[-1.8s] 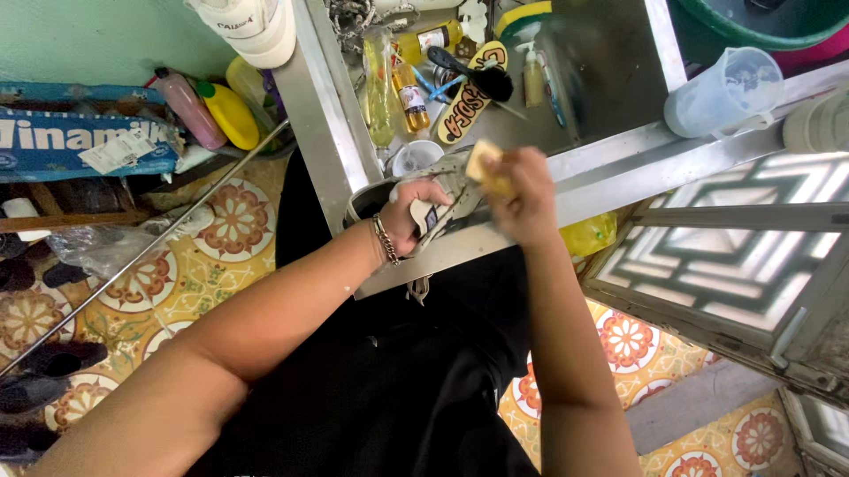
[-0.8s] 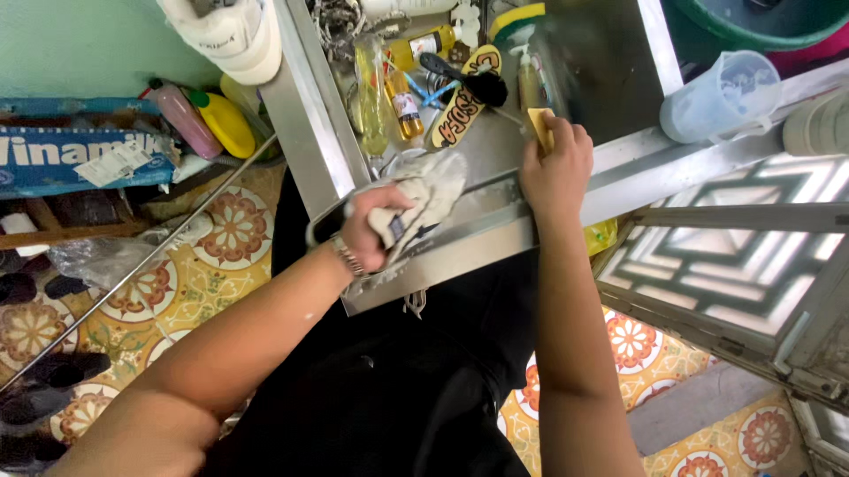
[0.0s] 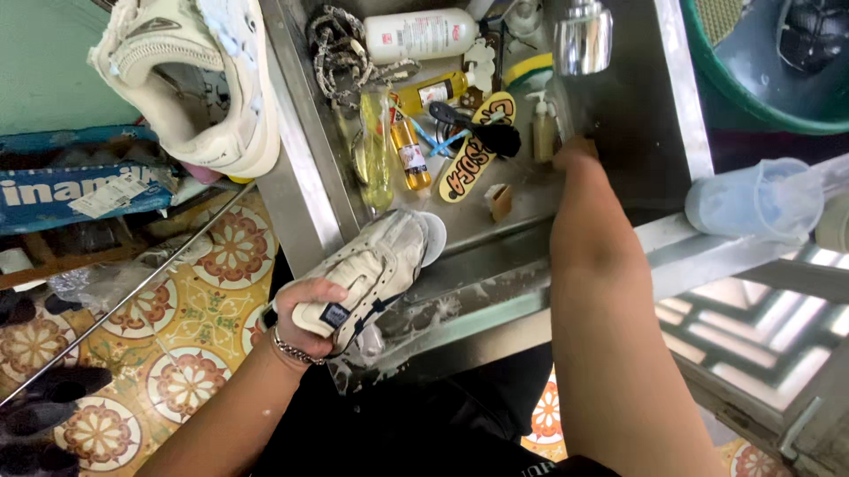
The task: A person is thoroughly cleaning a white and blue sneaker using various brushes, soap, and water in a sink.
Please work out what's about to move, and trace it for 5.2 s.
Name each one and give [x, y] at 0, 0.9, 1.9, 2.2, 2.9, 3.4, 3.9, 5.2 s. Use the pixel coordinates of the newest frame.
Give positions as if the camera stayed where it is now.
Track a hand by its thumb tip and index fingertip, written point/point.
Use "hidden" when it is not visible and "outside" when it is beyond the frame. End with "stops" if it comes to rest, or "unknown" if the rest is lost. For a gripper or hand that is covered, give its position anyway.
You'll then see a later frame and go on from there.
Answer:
white and blue sneaker: [367, 274] [377, 271] [377, 293] [382, 291] [379, 287] [378, 300] [380, 285] [389, 285]
pink-headed toothbrush with blue handle: [547, 144] [476, 214] [470, 287] [459, 293] [446, 305] [443, 314] [467, 283] [479, 255]
left hand: [343, 353]/[348, 291] [346, 292]/[366, 274] [342, 294]/[371, 266] [339, 287]/[355, 277] [352, 285]/[375, 270] [344, 289]/[343, 295] [351, 278]/[363, 272] [372, 301]/[397, 270]
right hand: [560, 152]/[569, 151] [470, 219]/[466, 209] [472, 300]/[480, 305] [465, 301]/[469, 301] [448, 308]/[452, 311] [459, 309]/[459, 314] [472, 292]/[476, 297] [477, 271]/[478, 278]

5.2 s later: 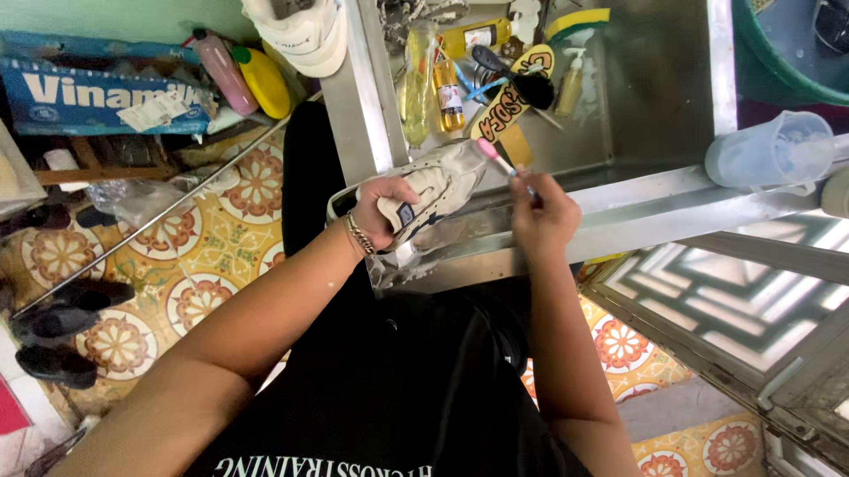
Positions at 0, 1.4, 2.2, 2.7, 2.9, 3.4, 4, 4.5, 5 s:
pink-headed toothbrush with blue handle: [509, 170] [508, 169] [508, 171] [493, 189] [501, 210] [501, 210] [501, 210] [501, 210] [508, 214]
small pump bottle of yellowish soap: [570, 87] [570, 87] [570, 87] [570, 87] [570, 87] [557, 107] [538, 177] [536, 190] [535, 107]
left hand: [408, 201]/[432, 179] [419, 205]/[441, 182] [422, 204]/[441, 190] [450, 183]/[456, 191] [459, 185]/[454, 198] [469, 179]/[461, 202] [482, 207]/[470, 226] [484, 213]/[474, 212] [481, 213]/[477, 198]
right hand: [506, 183]/[507, 187] [506, 179]/[508, 190] [509, 181]/[513, 191] [510, 166]/[506, 164] [587, 62]/[581, 73] [550, 106]/[562, 101] [516, 202]/[538, 143] [514, 220]/[530, 169] [502, 223]/[511, 197]

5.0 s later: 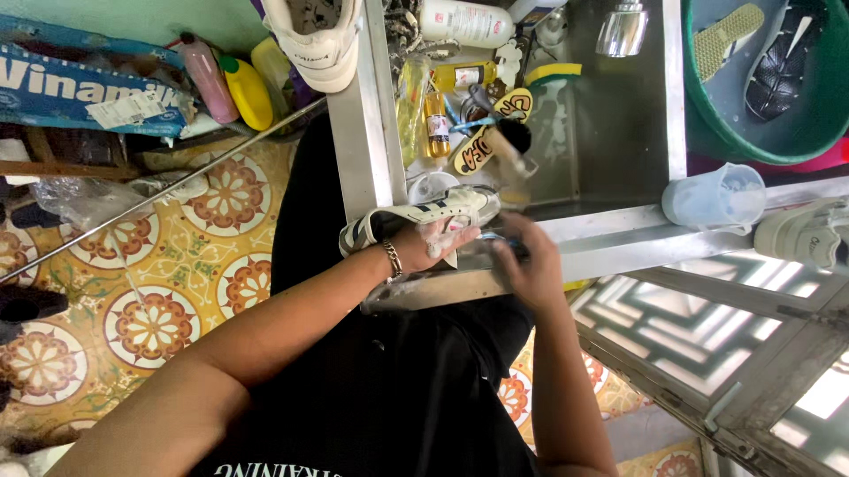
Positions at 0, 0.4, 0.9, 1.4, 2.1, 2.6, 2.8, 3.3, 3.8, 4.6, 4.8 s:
white and blue sneaker: [422, 219] [420, 229] [412, 240] [410, 243] [416, 242] [412, 240] [416, 240] stops
pink-headed toothbrush with blue handle: [496, 237] [507, 239] [500, 236] [505, 237] [502, 243] [493, 228] [525, 226] [501, 228] [506, 226] [531, 215] [521, 221]
left hand: [474, 234]/[469, 221] [455, 266]/[461, 262] [449, 282]/[445, 260] [438, 287]/[440, 278] [456, 286]/[451, 262] [460, 284]/[459, 267] [463, 280]/[457, 263] stops
right hand: [493, 245]/[502, 221] [520, 251]/[523, 237] [508, 254]/[508, 255] [514, 252]/[514, 257] [501, 254]/[503, 257] [508, 238]/[508, 234] [531, 228]/[532, 224] [513, 230]/[514, 229] [521, 225]/[523, 230] [532, 218]/[532, 221] [526, 220]/[527, 223]

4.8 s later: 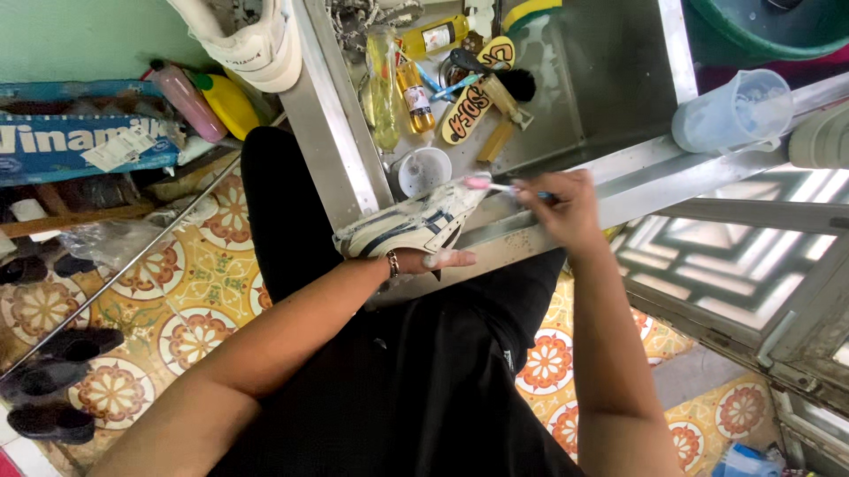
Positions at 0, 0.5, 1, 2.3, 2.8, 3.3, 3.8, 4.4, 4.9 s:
pink-headed toothbrush with blue handle: [511, 189] [499, 192] [510, 181] [513, 192] [494, 196] [514, 184] [510, 191] [503, 193] [516, 186]

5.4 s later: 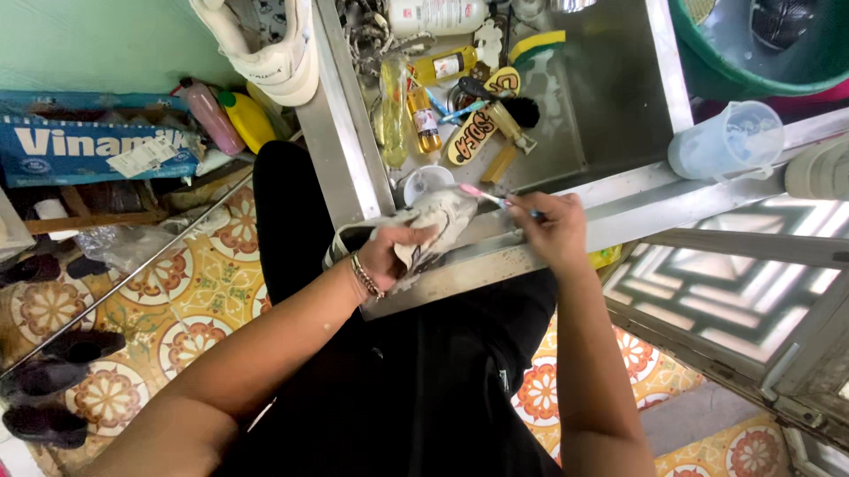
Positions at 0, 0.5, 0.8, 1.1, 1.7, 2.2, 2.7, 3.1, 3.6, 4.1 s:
white and blue sneaker: [414, 235] [414, 234] [415, 235] [416, 233] [415, 233] [417, 233] [415, 233] [415, 230] [408, 218] [403, 219]
pink-headed toothbrush with blue handle: [501, 201] [504, 201] [505, 203] [520, 185] [485, 217] [490, 216] [481, 215] [494, 218] [462, 234] [473, 219]
left hand: [430, 238]/[437, 219] [420, 239]/[435, 222] [416, 239]/[433, 220] [416, 237]/[433, 222] [418, 238]/[437, 216] [418, 237]/[435, 220] [413, 234]/[432, 219] [400, 228]/[423, 212] [347, 178]/[421, 186] [333, 171]/[405, 182]
right hand: [502, 213]/[503, 214] [506, 214]/[506, 213] [503, 213]/[510, 220] [516, 202]/[519, 208] [502, 213]/[503, 216] [501, 211]/[505, 220] [498, 213]/[502, 218] [494, 220]/[496, 225] [477, 222]/[483, 228] [479, 219]/[482, 224]

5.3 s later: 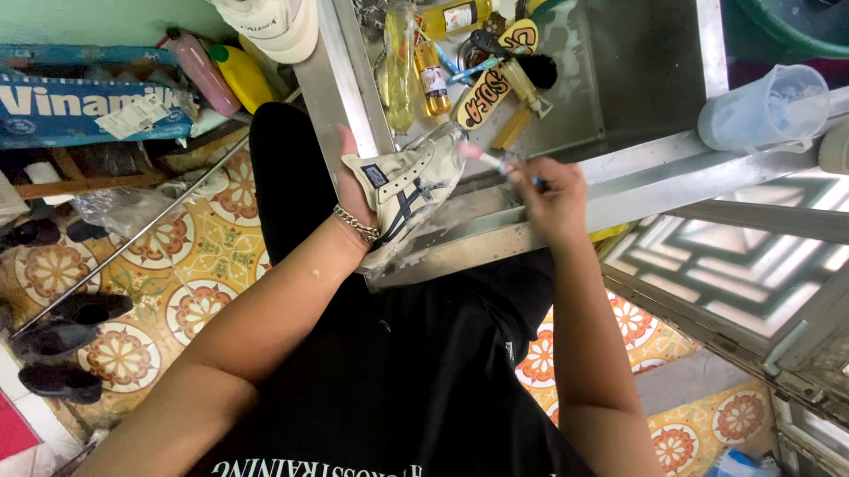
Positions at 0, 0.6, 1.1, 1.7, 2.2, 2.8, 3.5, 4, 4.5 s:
white and blue sneaker: [411, 186] [410, 185] [410, 183] [400, 178] [398, 173] [403, 184] [422, 186] [435, 184] [437, 188]
pink-headed toothbrush with blue handle: [501, 164] [501, 156] [511, 131] [491, 99] stops
black handled scrub brush: [525, 65] [525, 65] [525, 65] [525, 65] [523, 67] [456, 138] [564, 119] [471, 187] [486, 180]
left hand: [338, 128]/[398, 144] [336, 130]/[404, 150] [334, 127]/[417, 142] [341, 141]/[413, 147] [325, 145]/[406, 152] [349, 138]/[409, 140] [384, 222]/[408, 180] [412, 199]/[440, 170] [406, 205]/[440, 176]
right hand: [500, 177]/[504, 182] [502, 167]/[504, 171] [513, 145]/[521, 153] [517, 81]/[526, 89] [485, 72]/[488, 59] [452, 135]/[460, 122] [570, 180]/[578, 157] [509, 210]/[511, 177] [503, 207]/[496, 204]

